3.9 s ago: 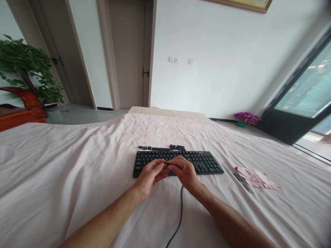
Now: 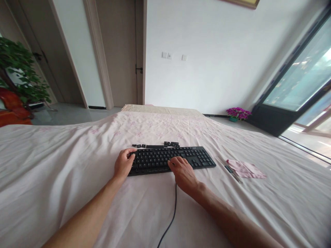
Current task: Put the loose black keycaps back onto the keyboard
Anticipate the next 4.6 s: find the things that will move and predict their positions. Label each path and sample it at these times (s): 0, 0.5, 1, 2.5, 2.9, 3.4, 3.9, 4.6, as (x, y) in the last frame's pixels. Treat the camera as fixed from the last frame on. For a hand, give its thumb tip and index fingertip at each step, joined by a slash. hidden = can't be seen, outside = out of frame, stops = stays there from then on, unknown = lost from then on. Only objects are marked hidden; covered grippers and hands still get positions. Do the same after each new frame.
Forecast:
small black keycap: (165, 143) (165, 143) (165, 143) hidden hidden (149, 157) stops
left hand: (133, 155)/(135, 151) (133, 155)/(135, 150) (132, 155)/(135, 151) (139, 156)/(142, 154) (139, 157)/(143, 155) (147, 160)/(148, 158) stops
right hand: (174, 169)/(167, 165) (178, 155)/(171, 152) (167, 143)/(166, 143) (155, 156)/(154, 157) (155, 156)/(154, 157) (152, 158)/(149, 157) (151, 158)/(148, 157) (148, 163)/(146, 159)

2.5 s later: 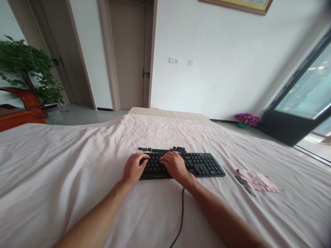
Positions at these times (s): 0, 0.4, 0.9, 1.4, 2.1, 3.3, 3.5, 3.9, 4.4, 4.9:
left hand: (145, 160)/(149, 158) (145, 160)/(149, 159) (154, 164)/(154, 162) (154, 165)/(154, 164) (153, 166)/(153, 165) (154, 165)/(154, 164) (154, 165)/(154, 164) stops
right hand: (162, 161)/(161, 161) (162, 161)/(161, 162) (158, 162)/(156, 161) (158, 163)/(155, 162) (154, 168)/(153, 163) (156, 168)/(153, 164) (156, 167)/(154, 164) (161, 163)/(159, 160) (172, 161)/(170, 158) (177, 161)/(175, 158)

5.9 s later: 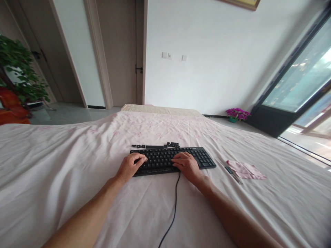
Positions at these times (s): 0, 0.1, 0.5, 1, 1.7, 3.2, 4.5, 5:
small black keycap: hidden hidden hidden hidden hidden (163, 164) (161, 172) (161, 174)
left hand: (145, 158)/(147, 160) (145, 158)/(147, 160) (145, 158)/(147, 160) (146, 158)/(147, 160) (145, 159)/(146, 160) (159, 166)/(160, 158) (160, 176)/(163, 171) (160, 178)/(163, 172)
right hand: (174, 164)/(171, 161) (173, 165)/(171, 162) (173, 165)/(171, 164) (174, 164)/(171, 164) (174, 165)/(171, 163) (166, 163)/(164, 165) unknown

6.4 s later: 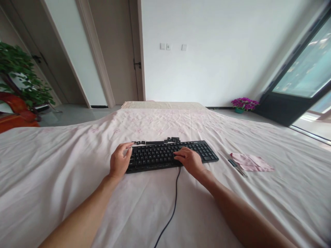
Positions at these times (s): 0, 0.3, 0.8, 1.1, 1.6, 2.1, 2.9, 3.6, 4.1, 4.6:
left hand: (131, 149)/(134, 144) (130, 150)/(135, 146) (132, 151)/(136, 149) stops
right hand: (176, 156)/(174, 153) (174, 158)/(172, 156) (173, 159)/(174, 161) (174, 160)/(176, 163) (173, 159)/(175, 163) (179, 164)/(172, 164) (171, 135)/(171, 136) (168, 135)/(168, 135) (167, 135)/(167, 134) (178, 154)/(175, 152)

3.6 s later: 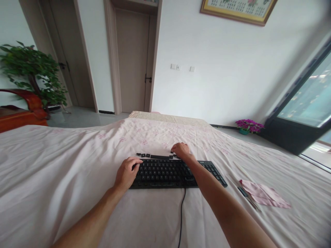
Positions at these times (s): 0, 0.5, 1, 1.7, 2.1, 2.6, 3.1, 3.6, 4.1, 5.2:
right hand: (174, 150)/(173, 150) (173, 151)/(172, 150) (185, 174)/(182, 171) (183, 179)/(181, 177) (183, 179)/(183, 179) (183, 180)/(182, 178) (185, 179)/(182, 178) (189, 185)/(180, 177) (184, 155)/(177, 153) (184, 155)/(183, 154)

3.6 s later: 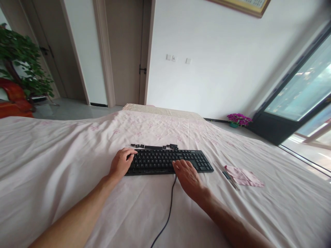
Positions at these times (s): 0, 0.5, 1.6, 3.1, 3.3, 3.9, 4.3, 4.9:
wide black keycap: (174, 146) (174, 146) (176, 144) (158, 180) (159, 180) hidden hidden hidden
left hand: (132, 154)/(137, 154) (133, 154)/(137, 153) (133, 154)/(137, 153) (157, 168)/(156, 169) (157, 168)/(156, 169) (128, 148)/(129, 147) stops
right hand: (180, 170)/(172, 164) (177, 145)/(171, 144) (177, 145)/(176, 144) (160, 175)/(156, 176) (160, 176)/(158, 178) (187, 162)/(184, 160) (185, 165)/(182, 162) (185, 166)/(182, 165)

